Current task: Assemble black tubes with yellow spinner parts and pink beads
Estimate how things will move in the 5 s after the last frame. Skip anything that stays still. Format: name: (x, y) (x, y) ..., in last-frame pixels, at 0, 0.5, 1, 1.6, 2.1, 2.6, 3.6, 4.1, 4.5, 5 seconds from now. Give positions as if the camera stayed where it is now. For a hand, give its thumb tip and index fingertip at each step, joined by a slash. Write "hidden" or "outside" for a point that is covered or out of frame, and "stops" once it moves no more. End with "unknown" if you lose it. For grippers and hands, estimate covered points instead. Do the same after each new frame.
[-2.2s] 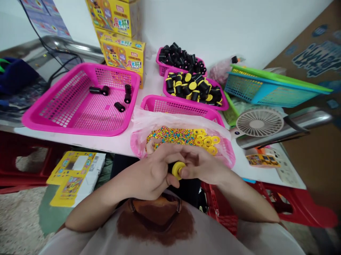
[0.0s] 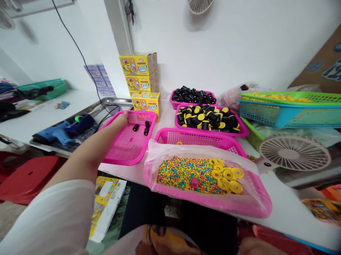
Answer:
bunch of three black tubes: hidden (137, 129) (135, 126) (194, 198) (175, 177) (160, 163) stops
small pink scoop: (194, 182) (194, 182) (194, 182) hidden hidden (205, 179) (192, 166) (188, 149) (198, 171) (192, 163)

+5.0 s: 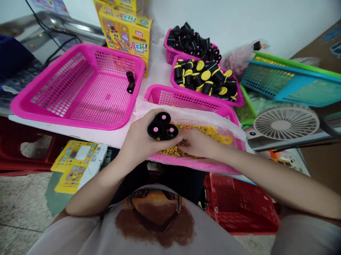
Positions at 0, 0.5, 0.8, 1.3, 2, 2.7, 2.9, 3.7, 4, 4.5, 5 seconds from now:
bunch of three black tubes: (163, 127) (165, 131) (166, 132) (164, 129) (164, 129) (167, 131) (166, 131) (168, 129) (169, 130) (178, 136) (175, 132)
small pink scoop: (183, 130) (178, 122) (171, 121) hidden hidden hidden hidden (182, 135) (193, 138) hidden hidden
left hand: (179, 138)/(168, 119) (179, 144)/(172, 121) (178, 144)/(175, 117) (178, 141)/(171, 120) (179, 140)/(170, 121) (179, 141)/(173, 123) (179, 141)/(175, 122) (180, 142)/(174, 123) (182, 142)/(174, 125) (186, 145)/(179, 133) (182, 143)/(177, 128)
right hand: (178, 146)/(170, 149) (182, 125)/(171, 117) (186, 116)/(163, 119) unknown

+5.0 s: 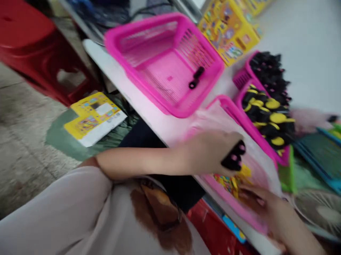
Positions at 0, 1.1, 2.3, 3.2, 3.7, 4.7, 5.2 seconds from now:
bunch of three black tubes: (234, 156) (239, 176) (242, 174) (242, 170) (237, 172) (234, 169) (230, 165)
yellow spinner cap: hidden (302, 218) (287, 204) (291, 201) (271, 195) (263, 192) (268, 176)
left hand: (237, 171)/(240, 153) (242, 196)/(256, 172) (249, 198)/(267, 173) (256, 200)/(275, 172) (249, 201)/(253, 178) (241, 192)/(257, 168) (243, 188)/(248, 162)

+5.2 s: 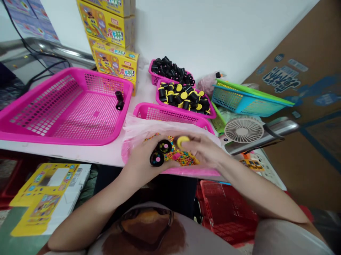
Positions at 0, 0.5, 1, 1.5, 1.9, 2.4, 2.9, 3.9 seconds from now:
yellow spinner cap: hidden hidden hidden (201, 153) (175, 153) (170, 149) (168, 147) hidden
left hand: (177, 161)/(169, 142) (171, 152)/(170, 143) (172, 153)/(169, 144) (172, 156)/(166, 146) (178, 162)/(168, 150) (175, 158)/(168, 150) (174, 156)/(166, 150) (173, 155)/(162, 159)
right hand: (180, 144)/(178, 135) (203, 107)/(213, 89) unknown

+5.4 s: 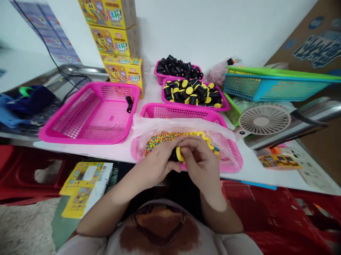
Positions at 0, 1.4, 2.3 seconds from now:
bunch of three black tubes: (175, 154) (190, 193) (207, 151)
yellow spinner cap: (180, 154) (187, 184) hidden
left hand: (182, 163)/(184, 139) (184, 166)/(193, 163) (219, 159)/(225, 137)
right hand: (181, 149)/(178, 149) (190, 199)/(192, 188) (238, 204)/(228, 188)

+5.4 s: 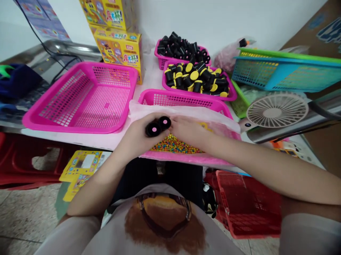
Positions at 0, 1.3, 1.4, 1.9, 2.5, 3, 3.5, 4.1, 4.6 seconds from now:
pair of black tubes: (158, 126) (154, 123) (153, 122) (153, 122) (151, 121) (154, 121) (151, 122) (153, 122) (157, 121)
small pink scoop: hidden (172, 109) (172, 112) (172, 126) (172, 138) (158, 116) (162, 121) (169, 113) (184, 136)

